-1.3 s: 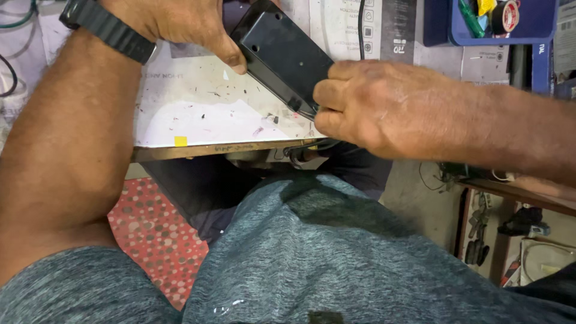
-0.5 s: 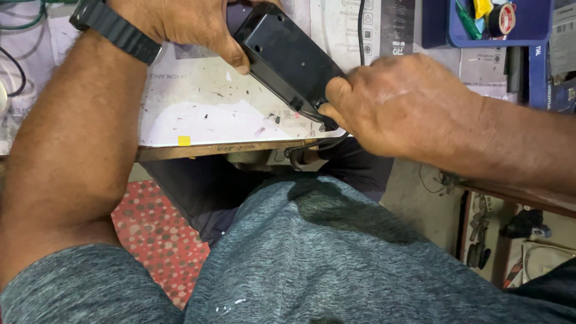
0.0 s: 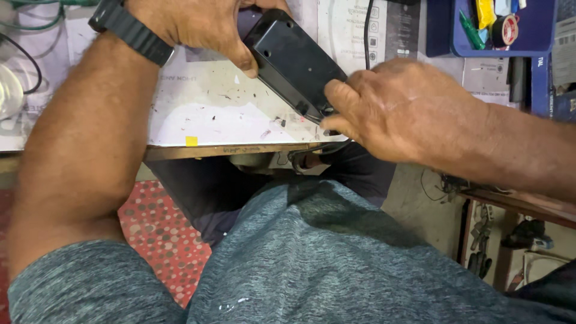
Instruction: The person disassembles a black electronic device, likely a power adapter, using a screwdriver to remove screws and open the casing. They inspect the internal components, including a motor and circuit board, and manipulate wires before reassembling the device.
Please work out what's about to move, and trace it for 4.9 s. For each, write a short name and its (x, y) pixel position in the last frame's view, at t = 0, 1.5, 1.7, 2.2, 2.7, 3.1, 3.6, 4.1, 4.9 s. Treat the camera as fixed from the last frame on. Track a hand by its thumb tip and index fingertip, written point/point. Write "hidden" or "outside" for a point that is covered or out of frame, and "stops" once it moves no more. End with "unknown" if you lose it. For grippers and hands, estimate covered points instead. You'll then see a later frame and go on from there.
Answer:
left hand: (252, 74)/(282, 35) (247, 74)/(280, 28) (248, 73)/(278, 25) (254, 67)/(280, 25) (251, 73)/(282, 22) (245, 71)/(279, 24) (244, 71)/(282, 21) (243, 72)/(282, 24) (245, 73)/(282, 26)
right hand: (352, 113)/(334, 106) (337, 114)/(350, 106) (336, 122)/(308, 120) (339, 130)/(334, 107) (347, 121)/(326, 110) (342, 127)/(311, 115) (355, 116)/(359, 107) (356, 120)/(320, 114) (359, 118)/(346, 107)

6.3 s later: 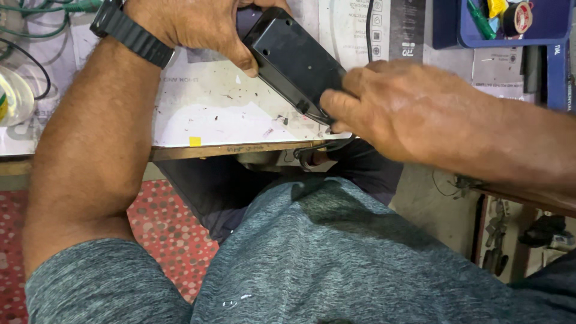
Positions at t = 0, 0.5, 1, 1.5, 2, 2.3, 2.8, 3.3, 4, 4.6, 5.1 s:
black plastic speaker casing: (297, 65) (297, 66) (297, 67) (304, 70) (302, 68) (296, 58) (285, 44) (298, 55) (299, 59) (299, 61) (306, 62)
small black-handled screwdriver: hidden (343, 103) (384, 89) (425, 74) (432, 68) (439, 80) stops
black speaker cable: (340, 145) (340, 145) (340, 145) (340, 145) (340, 145) (340, 145) (340, 145) (340, 145) (370, 111) (381, 83) (346, 134)
left hand: (258, 74)/(288, 23) (254, 76)/(285, 27) (252, 75)/(285, 29) (251, 76)/(286, 24) (243, 74)/(278, 30) (247, 66)/(279, 6) (238, 57)/(268, 7) (248, 53)/(235, 27) (243, 58)/(224, 28) (239, 63)/(226, 52) (257, 40)/(236, 29)
right hand: (348, 133)/(337, 104) (361, 131)/(323, 118) (363, 123)/(344, 110) (432, 80)/(438, 71) (394, 69)/(415, 56) (303, 95)/(317, 6) (303, 100)/(312, 4) (340, 142)/(387, 52) (356, 118)/(374, 101) (373, 91)/(383, 73) (349, 121)/(374, 52)

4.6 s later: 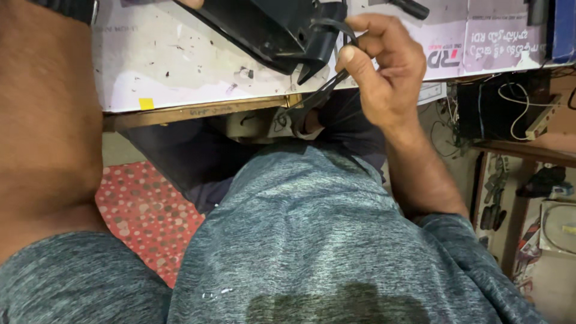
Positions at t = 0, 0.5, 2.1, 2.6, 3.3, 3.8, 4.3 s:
black plastic speaker casing: (265, 27) (265, 21) (321, 2) (319, 5) (269, 25) (266, 26) (265, 27)
black front panel with speaker driver: hidden (232, 48) hidden (246, 31) (237, 54) stops
black speaker cable: (353, 40) (315, 100) (315, 100) (315, 100) (332, 88) (338, 86) (339, 80)
left hand: (198, 34)/(184, 22) (210, 2)/outside unknown
right hand: (345, 50)/(354, 28) (318, 85)/outside (335, 42)/outside (334, 51)/(357, 1) (335, 92)/(356, 62) (345, 93)/(342, 96) (348, 83)/(352, 85)

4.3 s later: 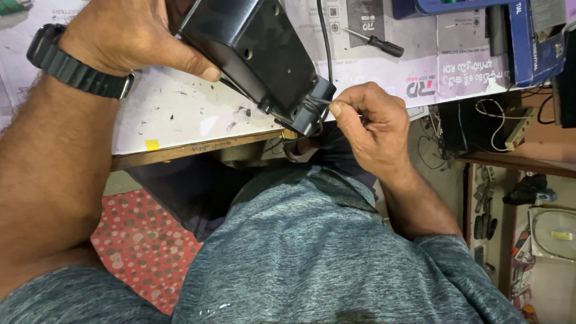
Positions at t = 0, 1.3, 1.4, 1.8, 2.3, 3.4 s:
black plastic speaker casing: (257, 59) (312, 48) (315, 45) (318, 43) (333, 41) (362, 45)
black front panel with speaker driver: (230, 83) (245, 64) (246, 63) (248, 73) (250, 79) (257, 87)
black speaker cable: (328, 104) (286, 142) stops
right hand: (335, 106)/(339, 107) (332, 77)/(309, 40) (337, 72)/(313, 44) (351, 64)/(320, 60) (374, 56)/(335, 50) (382, 64)/(381, 75)

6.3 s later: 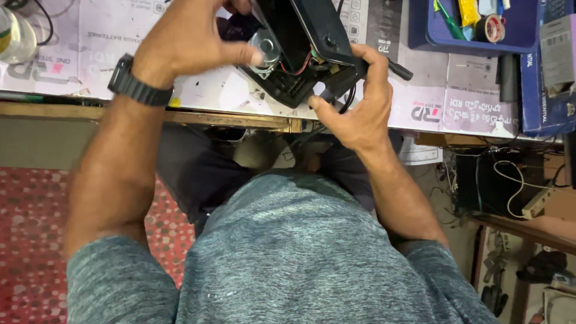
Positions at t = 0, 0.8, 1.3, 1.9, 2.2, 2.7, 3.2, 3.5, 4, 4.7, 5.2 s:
black plastic speaker casing: (311, 38) (313, 32) (322, 34) (323, 33) (323, 36) (316, 30) (301, 27) (297, 30) (304, 24) (293, 19) (296, 22)
black front panel with speaker driver: (265, 61) (268, 66) (274, 71) (281, 70) (279, 67) (265, 64) (256, 58) (254, 59) (257, 57) (248, 50) (243, 50)
left hand: (256, 70)/(249, 14) (243, 85)/(263, 22) (258, 97)/(264, 11) (265, 96)/(272, 9) (264, 95)/(271, 8) (239, 86)/(251, 17) (255, 77)/outside (248, 89)/outside (235, 84)/(237, 24) (227, 44)/(226, 29) (223, 52)/(230, 17)
right hand: (315, 98)/(353, 48) (339, 95)/(362, 42) (358, 94)/(368, 43) (364, 93)/(367, 45) (363, 93)/(368, 44) (333, 99)/(358, 45) (289, 99)/(341, 44) (295, 92)/(342, 37) (314, 75)/(344, 23) (316, 58)/(329, 24) (295, 74)/(331, 24)

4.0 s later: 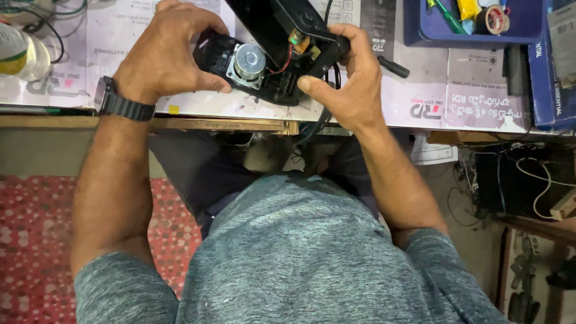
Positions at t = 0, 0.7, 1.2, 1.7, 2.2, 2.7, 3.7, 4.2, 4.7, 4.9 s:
black plastic speaker casing: (290, 31) (282, 27) (281, 30) (271, 33) (260, 41) (246, 46) (223, 43) (223, 53) stops
black front panel with speaker driver: (247, 67) (241, 60) (234, 60) (229, 65) (217, 61) (219, 66) (194, 71) (194, 77) stops
left hand: (228, 93)/(226, 36) (221, 55)/(220, 42) (214, 63)/(221, 30) (214, 43)/(215, 25) (183, 4)/(198, 4) (189, 10)/outside (171, 22)/(184, 2) (168, 20)/(177, 6) (162, 26)/(171, 15) (164, 25)/(173, 14)
right hand: (302, 81)/(329, 29) (305, 64)/(318, 30) (284, 81)/(316, 30) (274, 98)/(305, 36) (264, 102)/(292, 47) (262, 101)/(271, 65) unknown

